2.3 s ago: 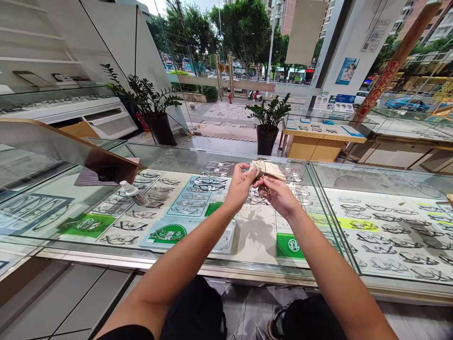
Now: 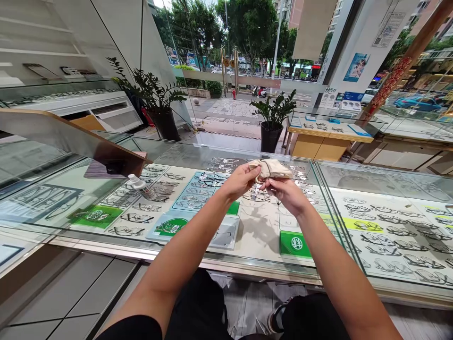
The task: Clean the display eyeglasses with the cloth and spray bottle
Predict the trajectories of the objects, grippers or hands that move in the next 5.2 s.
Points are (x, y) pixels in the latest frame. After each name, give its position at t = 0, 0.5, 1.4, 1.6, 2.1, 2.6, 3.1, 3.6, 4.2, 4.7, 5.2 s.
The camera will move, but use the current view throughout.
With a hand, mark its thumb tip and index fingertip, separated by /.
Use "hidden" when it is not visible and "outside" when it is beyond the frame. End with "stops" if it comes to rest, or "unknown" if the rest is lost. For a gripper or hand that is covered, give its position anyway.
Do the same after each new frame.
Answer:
beige cleaning cloth: (271, 169) (272, 168) (267, 169) (267, 171) (258, 205) (257, 206) (265, 181) (264, 184) (266, 190) (264, 190) (264, 187)
black round-rimmed eyeglasses: (266, 178) (268, 177) (277, 171) (279, 172) (264, 194) (263, 194) (266, 180) (270, 185) (269, 187) (264, 184) (266, 181)
left hand: (266, 169)/(267, 174) (269, 176)/(268, 172) (257, 157)/(264, 160) (256, 158)/(264, 165) (262, 187)/(257, 196) (261, 192)/(244, 195) (265, 171)/(258, 180) (271, 174)/(267, 184) (277, 186)/(272, 189) (276, 181)/(269, 184) (275, 181)/(266, 181)
right hand: (267, 181)/(265, 184) (268, 180)/(266, 184) (289, 168)/(286, 171) (290, 171)/(285, 175) (279, 192)/(276, 198) (278, 192)/(279, 195) (277, 168)/(277, 172) (275, 172)/(278, 178) (272, 173)/(275, 181) stops

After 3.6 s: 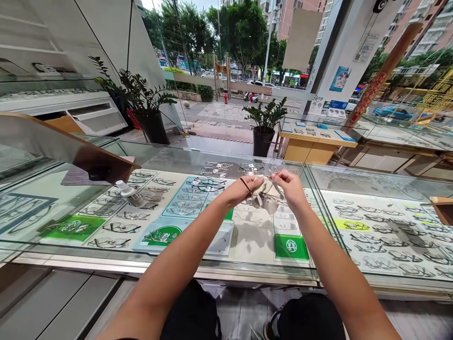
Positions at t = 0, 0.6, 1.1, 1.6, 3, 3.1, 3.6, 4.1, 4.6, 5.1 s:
beige cleaning cloth: (260, 188) (262, 194) (260, 194) (260, 191) (257, 185) (257, 186) (248, 191) (258, 183) (264, 176) (265, 176)
left hand: (267, 179)/(263, 189) (273, 190)/(268, 193) (272, 185)/(265, 188) (270, 185)/(262, 185) (262, 173)/(261, 173) (263, 174)/(262, 174) (263, 178)/(249, 185) (266, 177)/(261, 184) (264, 180)/(262, 178) (262, 175)/(259, 180)
right hand: (271, 176)/(274, 182) (268, 178)/(271, 185) (267, 177)/(269, 184) (267, 177)/(269, 185) (260, 187)/(264, 194) (260, 187)/(265, 194) (262, 185)/(269, 193) (260, 187)/(267, 194) (259, 187)/(257, 189) (261, 184)/(260, 189)

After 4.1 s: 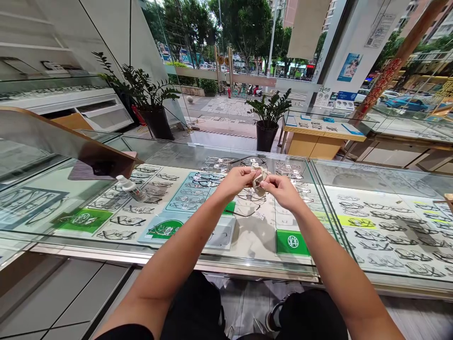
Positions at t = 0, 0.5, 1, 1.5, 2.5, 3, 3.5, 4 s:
beige cleaning cloth: (258, 178) (264, 171) (264, 171) (261, 174) (261, 173) (258, 173) (252, 203) (254, 198)
black round-rimmed eyeglasses: (259, 184) (260, 183) (260, 185) (260, 186) (261, 184) (272, 179) (274, 205) (258, 188)
left hand: (265, 172)/(261, 179) (263, 176)/(262, 174) (260, 170)/(259, 175) (259, 166)/(258, 177) (260, 168)/(260, 173) (249, 163)/(253, 165) (253, 181)/(257, 192) (254, 188)/(247, 195)
right hand: (259, 183)/(267, 190) (258, 182)/(257, 185) (261, 180)/(259, 185) (259, 181)/(257, 187) (261, 180)/(260, 185) (275, 175)/(274, 181) (279, 195)/(288, 204) (268, 178)/(272, 185)

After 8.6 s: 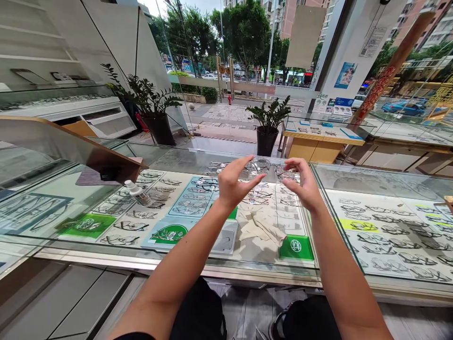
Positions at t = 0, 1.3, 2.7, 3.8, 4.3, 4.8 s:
black round-rimmed eyeglasses: (273, 170) (296, 115) (297, 117) (300, 121) (295, 119) (293, 118)
left hand: (265, 176)/(255, 158) (283, 126)/(269, 94) (283, 128)/(263, 104) (284, 129)/(268, 111) (284, 126)/(262, 107) (283, 126)/(259, 103)
right hand: (282, 180)/(284, 164) (316, 133)/(334, 101) (312, 131)/(331, 103) (313, 131)/(332, 102) (310, 131)/(327, 106) (307, 131)/(324, 107)

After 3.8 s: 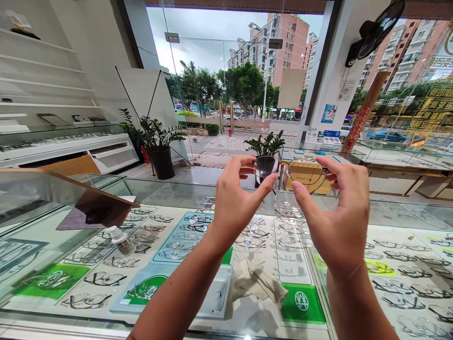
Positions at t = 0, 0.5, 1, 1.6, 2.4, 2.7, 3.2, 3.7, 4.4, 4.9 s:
black round-rimmed eyeglasses: (289, 173) (284, 170) (282, 170) (281, 167) (283, 163) (281, 165) (283, 177) (284, 185) (282, 191) (281, 178)
left hand: (275, 178)/(259, 161) (275, 176)/(253, 160) (273, 176)/(250, 158) (274, 175)/(250, 157) (272, 174)/(249, 154) (272, 174)/(251, 154) (276, 184)/(271, 159) (279, 190)/(279, 166) (277, 194)/(279, 167) (283, 183)/(281, 188)
right hand: (301, 184)/(315, 159) (299, 183)/(311, 160) (296, 182)/(310, 159) (296, 180)/(308, 157) (319, 164)/(315, 160) (315, 164)/(311, 159) (298, 179)/(295, 177) (292, 188)/(291, 192) (289, 192)/(284, 193) (286, 178)/(285, 179)

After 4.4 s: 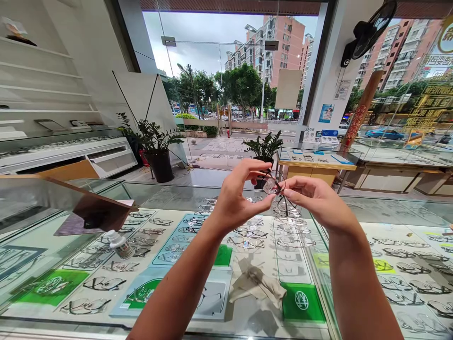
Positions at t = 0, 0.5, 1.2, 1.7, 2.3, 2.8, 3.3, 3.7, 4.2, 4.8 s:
black round-rimmed eyeglasses: (277, 191) (276, 178) (267, 182) (264, 189) (253, 207) hidden hidden hidden hidden hidden
thin light metal eyeglasses: hidden hidden hidden hidden hidden hidden hidden (254, 202) (268, 177) (260, 206)
left hand: (272, 194)/(273, 167) (278, 183)/(276, 188) (272, 180)/(269, 187) (259, 192)/(258, 195) (246, 211)/(250, 211) (245, 211)/(248, 211) (248, 206)/(249, 207) (250, 203)/(251, 204) (265, 180)/(263, 182) (259, 211)/(258, 211)
right hand: (283, 192)/(279, 193) (281, 178)/(280, 180) (269, 189)/(262, 182) (278, 185)/(291, 199) (273, 185)/(298, 206) (276, 182)/(303, 207) (274, 183)/(302, 206) (274, 183)/(303, 207) (308, 191)/(326, 224) (270, 216)/(274, 221)

